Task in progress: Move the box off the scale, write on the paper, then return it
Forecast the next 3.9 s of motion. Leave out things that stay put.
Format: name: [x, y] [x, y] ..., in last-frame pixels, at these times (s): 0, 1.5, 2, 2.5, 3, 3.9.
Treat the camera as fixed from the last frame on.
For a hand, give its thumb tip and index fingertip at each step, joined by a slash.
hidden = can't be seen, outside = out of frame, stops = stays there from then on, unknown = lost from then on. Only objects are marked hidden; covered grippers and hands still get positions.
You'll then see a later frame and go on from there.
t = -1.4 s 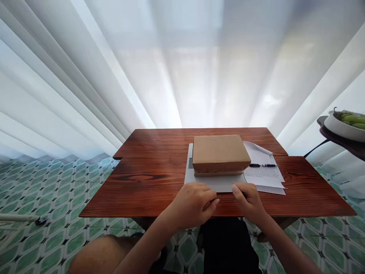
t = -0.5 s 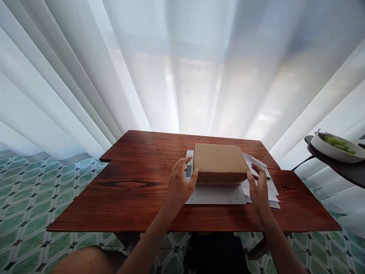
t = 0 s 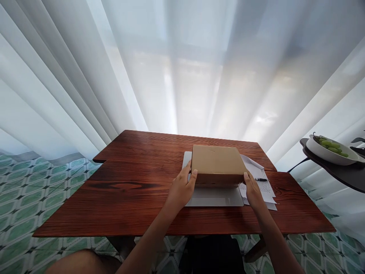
brown cardboard box: [218, 165] [173, 163] [144, 172] stops
left hand: [195, 169]/[191, 161] [132, 171]/[141, 162] [87, 181]/[97, 170] [86, 181]/[95, 169] [92, 180]/[99, 167] [94, 187]/[103, 184]
right hand: [246, 172]/[241, 165] [202, 163]/[203, 157] [173, 170]/[178, 162] [168, 174]/[172, 167] [170, 178]/[171, 169] [165, 191]/[167, 178]

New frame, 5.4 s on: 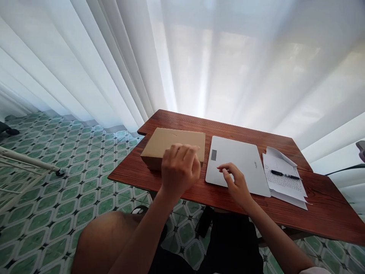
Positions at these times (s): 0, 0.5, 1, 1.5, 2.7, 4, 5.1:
black pen: [285, 175] [285, 175] [285, 175] [285, 175] [288, 171] [316, 190] [315, 190]
left hand: [193, 156]/[199, 151] [243, 196]/[234, 205] [245, 213]/[237, 218] [263, 221]/[256, 222] [294, 218]/[299, 209] [292, 216]/[293, 210] [294, 218]/[293, 210]
right hand: [224, 169]/[218, 171] [251, 190]/[255, 203] [269, 200]/[276, 216] [294, 197]/[298, 212] [295, 176]/[295, 176] [293, 180]/[297, 188] [294, 180]/[298, 188]

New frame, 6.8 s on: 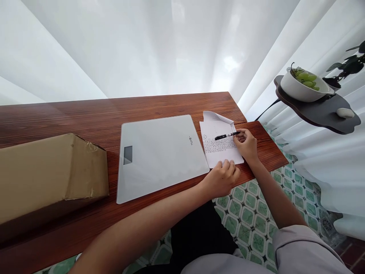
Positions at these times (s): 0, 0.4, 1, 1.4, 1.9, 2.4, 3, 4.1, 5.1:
brown cardboard box: [46, 183] [46, 183] [46, 183] [46, 183] [46, 183] [46, 183] [46, 183] [46, 183] outside
left hand: [232, 179]/[233, 169] [232, 179]/[233, 170] [233, 177]/[236, 168] [229, 186]/[233, 182] [160, 195]/[167, 189] [27, 219]/[52, 208] outside outside outside
right hand: [234, 136]/[236, 132] [234, 135]/[233, 132] [239, 132]/[237, 141] [237, 133]/[235, 142] [235, 135]/[235, 143] [235, 136]/[236, 144] [235, 134]/[237, 141] [41, 192]/[56, 147] [29, 205]/[67, 164]

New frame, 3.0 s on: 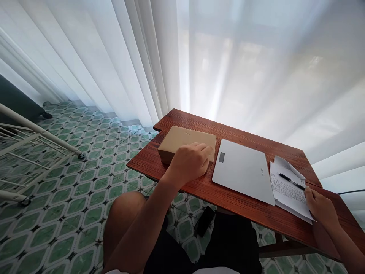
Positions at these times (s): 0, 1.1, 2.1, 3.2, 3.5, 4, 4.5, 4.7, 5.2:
brown cardboard box: [187, 145] [187, 145] [189, 148] [192, 145] [198, 143] [215, 139] [239, 141] [250, 143] [264, 155]
left hand: [203, 155]/[204, 158] [172, 137]/[173, 121] [172, 140]/[170, 132] [172, 138]/[171, 129] [179, 136]/[178, 127] [194, 136]/[194, 122] [217, 140]/[218, 125] [225, 143]/[225, 127] [235, 153]/[235, 138]
right hand: [304, 189]/[304, 197] [221, 153]/[225, 139] [210, 155]/[210, 146] [206, 160]/[211, 145] [213, 159]/[219, 142] [232, 159]/[239, 142] [259, 163]/[262, 147] [271, 166]/[272, 151] [287, 175]/[287, 161]

